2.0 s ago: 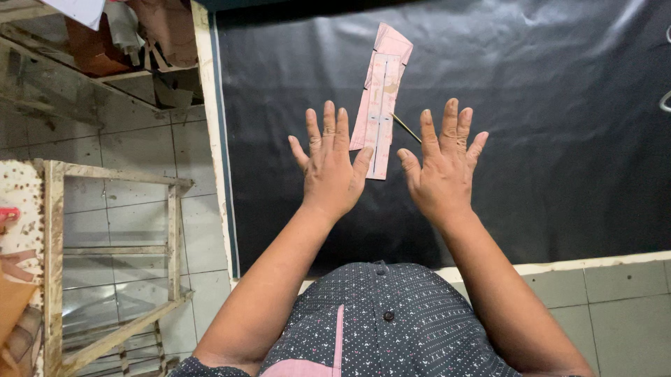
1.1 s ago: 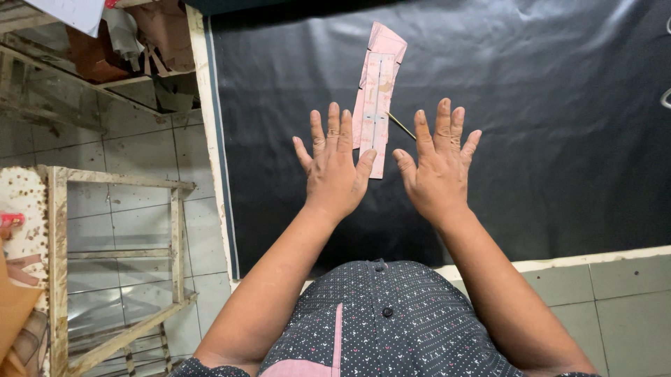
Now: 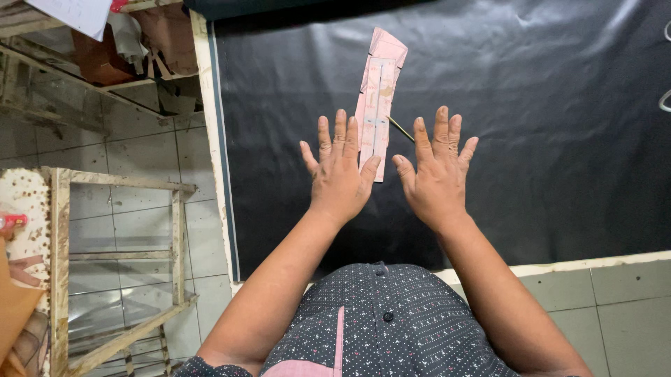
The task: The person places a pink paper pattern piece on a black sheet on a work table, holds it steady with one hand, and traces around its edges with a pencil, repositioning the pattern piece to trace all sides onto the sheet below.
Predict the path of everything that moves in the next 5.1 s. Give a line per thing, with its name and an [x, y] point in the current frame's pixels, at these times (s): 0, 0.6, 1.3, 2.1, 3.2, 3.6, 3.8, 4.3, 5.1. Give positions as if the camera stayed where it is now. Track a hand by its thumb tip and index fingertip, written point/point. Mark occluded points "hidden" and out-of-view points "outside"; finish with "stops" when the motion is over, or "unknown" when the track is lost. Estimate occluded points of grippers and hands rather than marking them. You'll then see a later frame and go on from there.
notched pink paper pattern piece: [372, 89] [372, 89] [355, 95] [262, 175] [295, 205] [295, 205] [296, 202] [298, 201] [298, 190]
rectangular pink paper strip: [376, 120] [376, 120] [376, 120] [345, 158] [367, 134] stops
thin yellowish pencil: [405, 132] [405, 132] [419, 152] [426, 167] [438, 160] [439, 164] [435, 173] [341, 211] [315, 212]
left hand: [377, 162]/[351, 122] [368, 187]/[356, 153] [372, 147]/[351, 140] [285, 221]/[279, 218] [274, 255]/[259, 238] [288, 260]/[286, 237] [296, 253]/[293, 225] [288, 251]/[287, 236] [286, 228]/[281, 212]
right hand: [395, 160]/[420, 121] [403, 159]/[411, 136] [419, 156]/[427, 150] [366, 201]/[361, 181] [439, 179]/[449, 158] [440, 182]/[452, 160] [437, 191]/[441, 173] [347, 220]/[339, 227] [313, 225]/[316, 223]

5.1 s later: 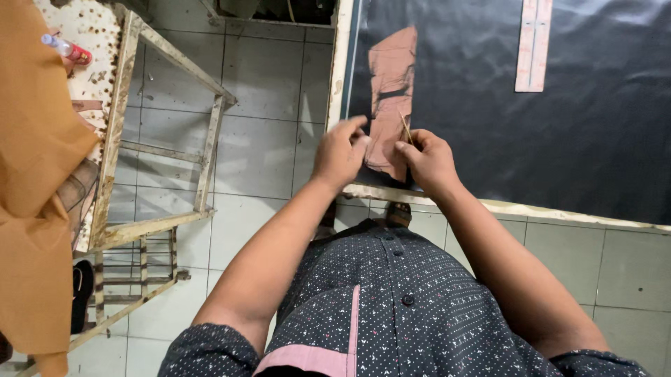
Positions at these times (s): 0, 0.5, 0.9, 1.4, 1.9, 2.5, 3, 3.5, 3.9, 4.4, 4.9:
notched pink paper pattern piece: [391, 103] [379, 110] [383, 111] [385, 110] [385, 110] [385, 113] [384, 113] [384, 113] [386, 114] stops
thin yellowish pencil: [406, 129] [391, 134] [395, 129] [398, 130] [399, 131] [398, 132] [397, 132] [396, 133] [395, 135] [392, 110] hidden
left hand: [367, 141]/[365, 122] [356, 145]/[366, 111] [359, 144]/[373, 108] [358, 142]/[374, 106] [357, 144]/[373, 106] [357, 146]/[373, 109] [357, 147]/[373, 110] [357, 147]/[373, 111] [367, 143]/[377, 134] [398, 159]/[386, 138] [402, 197]/[408, 163]
right hand: [397, 144]/[397, 144] [393, 143]/[401, 139] [401, 137]/[400, 132] [404, 137]/[398, 130] [406, 139]/[399, 132] [406, 140]/[398, 134] [404, 141]/[398, 135] [403, 141]/[396, 136] [402, 143]/[399, 138] [398, 118]/[399, 110] [359, 153]/[358, 148]

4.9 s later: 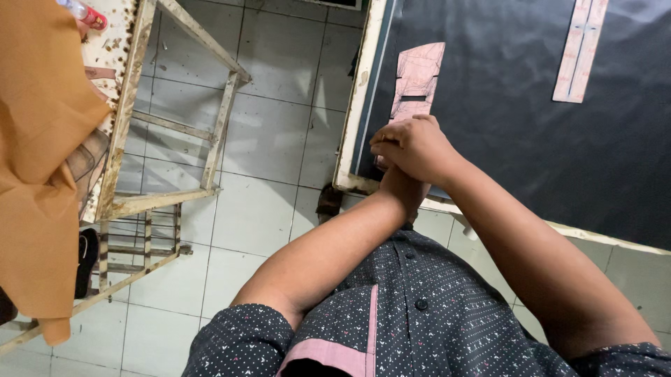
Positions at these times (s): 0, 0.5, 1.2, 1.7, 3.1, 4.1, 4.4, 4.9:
notched pink paper pattern piece: [412, 106] [411, 102] [413, 93] [417, 71] [416, 111] stops
thin yellowish pencil: hidden hidden hidden hidden hidden [441, 77] [443, 78] [430, 122]
left hand: [415, 197]/[425, 163] [423, 171]/[425, 150] [422, 148]/[418, 128] [415, 152]/[417, 137] [416, 130]/[414, 129] [408, 141]/[416, 119] [405, 140]/[416, 115] [402, 137]/[409, 125]
right hand: [378, 149]/[377, 143] [391, 126]/[393, 126] [404, 112]/[405, 111] [398, 101]/[403, 104] [405, 37]/[407, 37] [444, 72]/[447, 70] [449, 69]/[453, 68] [433, 126]/[437, 123]

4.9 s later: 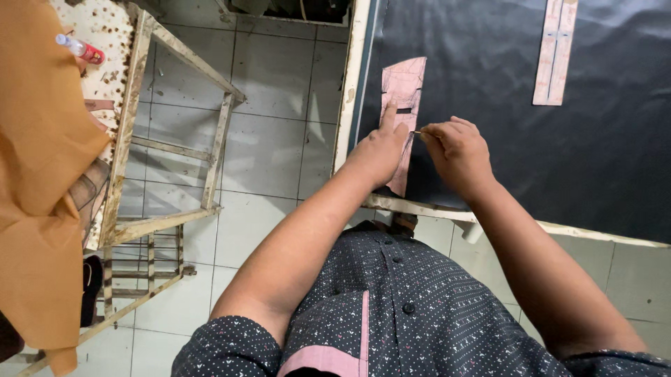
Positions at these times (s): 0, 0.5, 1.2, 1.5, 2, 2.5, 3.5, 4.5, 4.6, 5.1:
notched pink paper pattern piece: [401, 120] [402, 121] [400, 120] [400, 121] [400, 120] [401, 119] [398, 124] [396, 125] [397, 123] [448, 118]
thin yellowish pencil: [418, 132] [419, 141] [410, 200] hidden hidden hidden [408, 110] [439, 149] [437, 157] [479, 148]
left hand: [393, 147]/[399, 135] [387, 159]/[396, 131] [386, 170]/[401, 128] [385, 170]/[400, 129] [384, 171]/[400, 128] [383, 165]/[394, 119] [382, 163]/[393, 129] [391, 147]/[376, 127] [398, 141]/[397, 129] [414, 146]/[423, 98]
right hand: [422, 135]/[425, 132] [423, 148]/[426, 145] [415, 207]/[416, 202] [408, 203]/[409, 198] [390, 192]/[387, 183] [394, 176]/[394, 168] [415, 108]/[419, 105] [432, 154]/[419, 148] [436, 152]/[422, 148] [457, 151]/[456, 150]

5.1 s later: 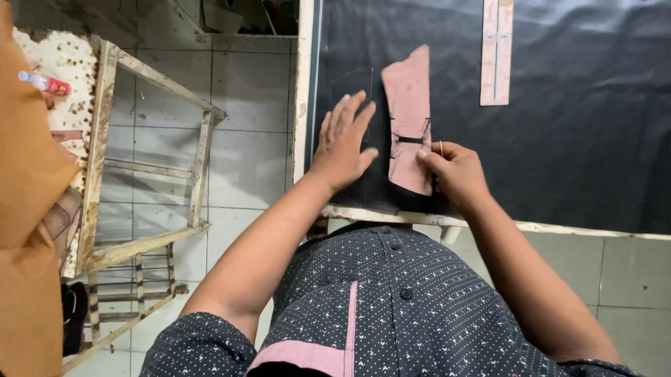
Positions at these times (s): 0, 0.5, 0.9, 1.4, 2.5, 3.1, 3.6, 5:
notched pink paper pattern piece: [409, 123] [396, 136] stops
thin yellowish pencil: [441, 150] [427, 161] [419, 168] [418, 168] [425, 168] [425, 169] [425, 169] hidden
left hand: [377, 152]/[379, 105] [372, 178]/[378, 131] [372, 178]/[379, 132] [372, 179]/[379, 134] [374, 180]/[382, 135] [373, 180]/[381, 135] [372, 179]/[381, 134] [399, 209]/[403, 187]
right hand: [420, 154]/[421, 153] [406, 170]/[413, 156] [409, 173]/[413, 154] [407, 175]/[413, 157] [407, 176]/[415, 154] [408, 177]/[415, 155] [407, 177]/[414, 155] [406, 143]/[405, 141]

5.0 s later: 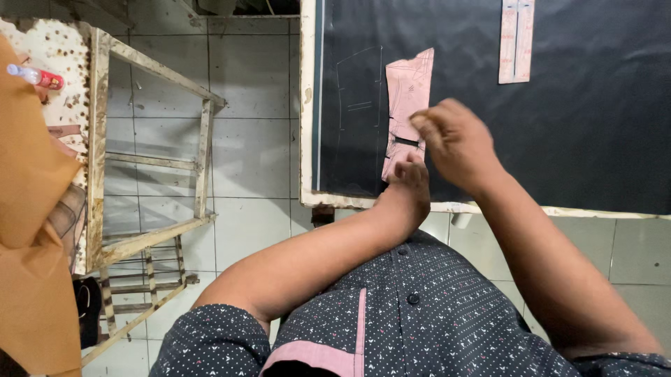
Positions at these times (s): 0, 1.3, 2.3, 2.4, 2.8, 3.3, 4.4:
thin yellowish pencil: hidden hidden hidden hidden hidden [413, 59] [431, 124]
left hand: [409, 195]/[413, 172] [419, 190]/[418, 178] [416, 173]/[422, 163] [415, 167]/[419, 157] [404, 153]/[406, 118] [410, 146]/[412, 125] [402, 144]/[409, 119]
right hand: [418, 127]/[417, 125] [394, 147]/[397, 143] [403, 112]/[405, 115] [399, 107]/[402, 107] [389, 64]/[392, 65] [416, 49]/[417, 49] [434, 127]/[438, 123]

